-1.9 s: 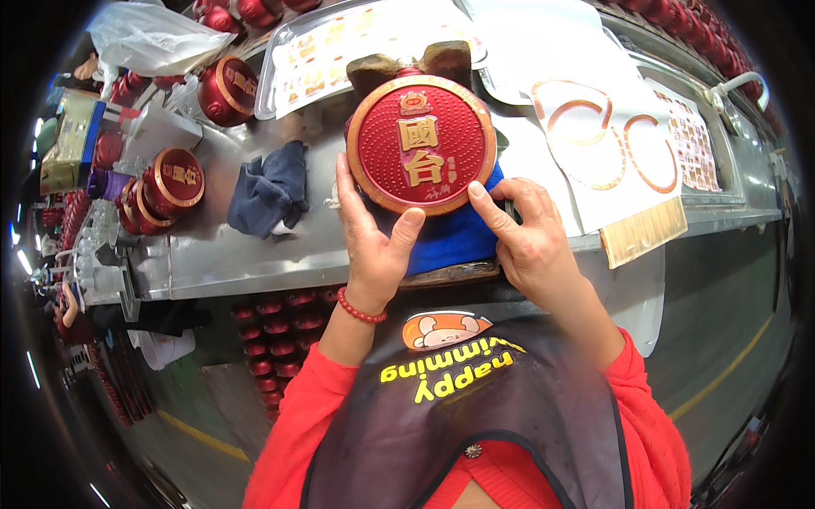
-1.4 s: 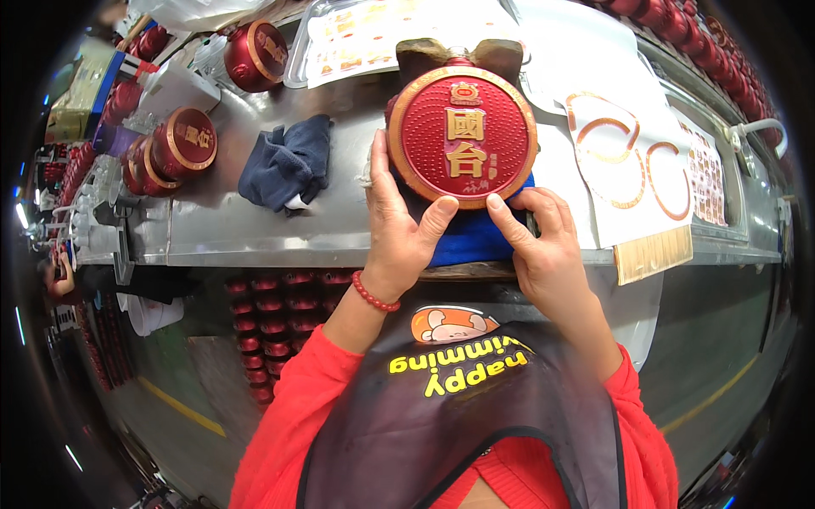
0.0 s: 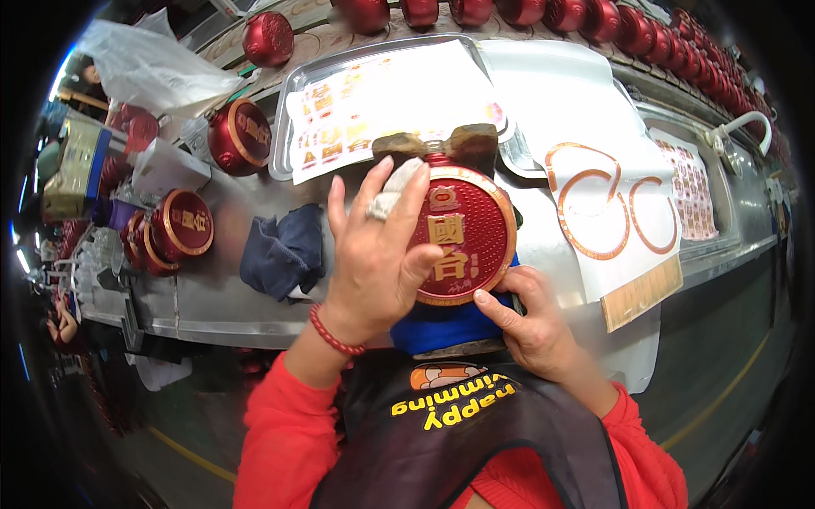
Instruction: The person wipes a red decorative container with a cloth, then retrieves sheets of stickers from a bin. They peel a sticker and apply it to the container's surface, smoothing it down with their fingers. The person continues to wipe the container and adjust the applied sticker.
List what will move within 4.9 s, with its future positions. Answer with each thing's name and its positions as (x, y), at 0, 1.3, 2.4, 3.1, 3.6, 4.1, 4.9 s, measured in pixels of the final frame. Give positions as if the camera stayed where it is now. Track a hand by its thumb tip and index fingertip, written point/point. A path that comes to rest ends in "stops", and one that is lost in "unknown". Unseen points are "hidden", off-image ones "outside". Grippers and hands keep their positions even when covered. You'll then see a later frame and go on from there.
dark blue-gray cloth: (281, 252) (281, 252) (281, 252) (342, 220) (316, 272) (386, 275) (402, 254)
green scraper: hidden (494, 224) (527, 236) (541, 249) (529, 250) (523, 249) (518, 255)
left hand: (453, 257)/(423, 170) (473, 319)/(468, 261) (416, 281)/(373, 210) (332, 239)/(319, 214) (291, 277)/(289, 251) (448, 313)/(453, 289) (425, 288)/(450, 249)
right hand: (504, 319)/(473, 295) (504, 227)/(493, 197) (531, 230)/(531, 204) (544, 245)/(538, 229) (531, 242)/(524, 222) (525, 241)/(519, 222) (520, 246)/(516, 229)

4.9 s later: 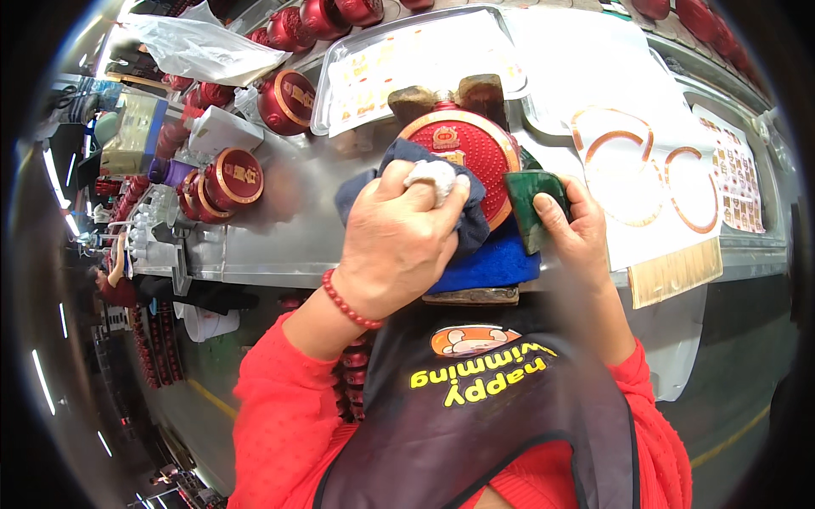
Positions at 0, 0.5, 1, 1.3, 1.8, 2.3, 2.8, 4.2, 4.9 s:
dark blue-gray cloth: (414, 193) (439, 203) (432, 206) (440, 195) (413, 172) (401, 232) (399, 196) (433, 202) (450, 204)
green scraper: (535, 206) (532, 204) (532, 206) (534, 209) (536, 211) (539, 204) (575, 206) (542, 194) (537, 197)
left hand: (435, 228)/(458, 190) (435, 219)/(451, 188) (415, 182)/(434, 156) (423, 182)/(442, 157) (400, 136)/(425, 111) (430, 264)/(452, 239) (518, 198)/(520, 191) (452, 216)/(473, 189) (439, 159)/(455, 152)
right hand: (535, 196)/(534, 181) (533, 193)/(532, 176) (534, 197)/(533, 181) (534, 202)/(535, 187) (536, 204)/(537, 187) (543, 195)/(539, 181) (575, 202)/(574, 192) (542, 184)/(542, 173) (538, 188)/(538, 176)

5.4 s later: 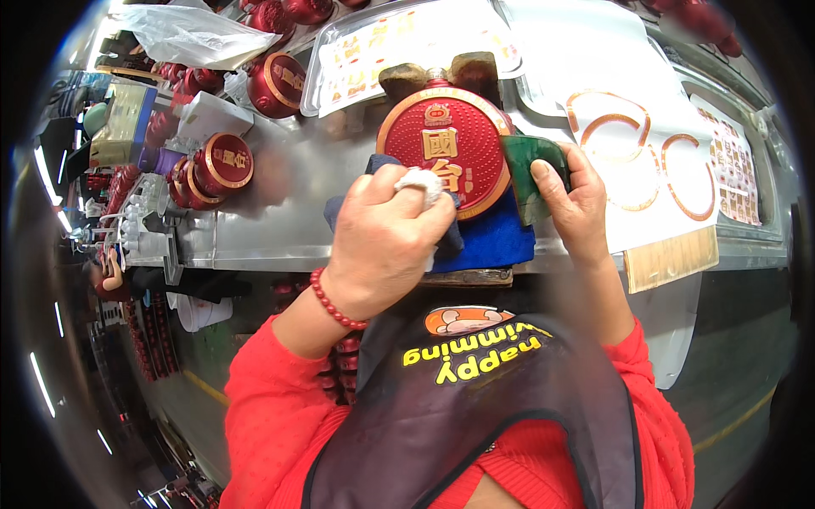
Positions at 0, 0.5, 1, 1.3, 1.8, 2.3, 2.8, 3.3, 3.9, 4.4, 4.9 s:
red round bottle with gold lettering and rim: (444, 151) (444, 151) (444, 151) (444, 151) (468, 184) (370, 162) (241, 162) (245, 151) stops
dark blue-gray cloth: (392, 204) (431, 202) (333, 194) stops
green scraper: (534, 173) (538, 172) (543, 176) (566, 158) (464, 131) (464, 131) (464, 131) (464, 131) hidden hidden hidden
plain red round embossed bottle: hidden hidden hidden hidden hidden hidden outside outside (460, 181) (455, 155) (456, 156)
left hand: (438, 219)/(447, 203) (438, 212)/(441, 208) (456, 253)/(402, 177) (359, 110)/(391, 104) (437, 167)/(442, 131) (302, 162)/(298, 132) (214, 157)/(209, 155) (224, 153)/(203, 140) (430, 146)/(437, 113) (419, 128)/(423, 112) (421, 129)/(423, 111)
right hand: (534, 163)/(534, 150) (536, 162)/(536, 152) (547, 170)/(544, 159) (572, 156)/(567, 125) outside outside outside outside (481, 73)/(464, 70) (505, 2)/outside outside

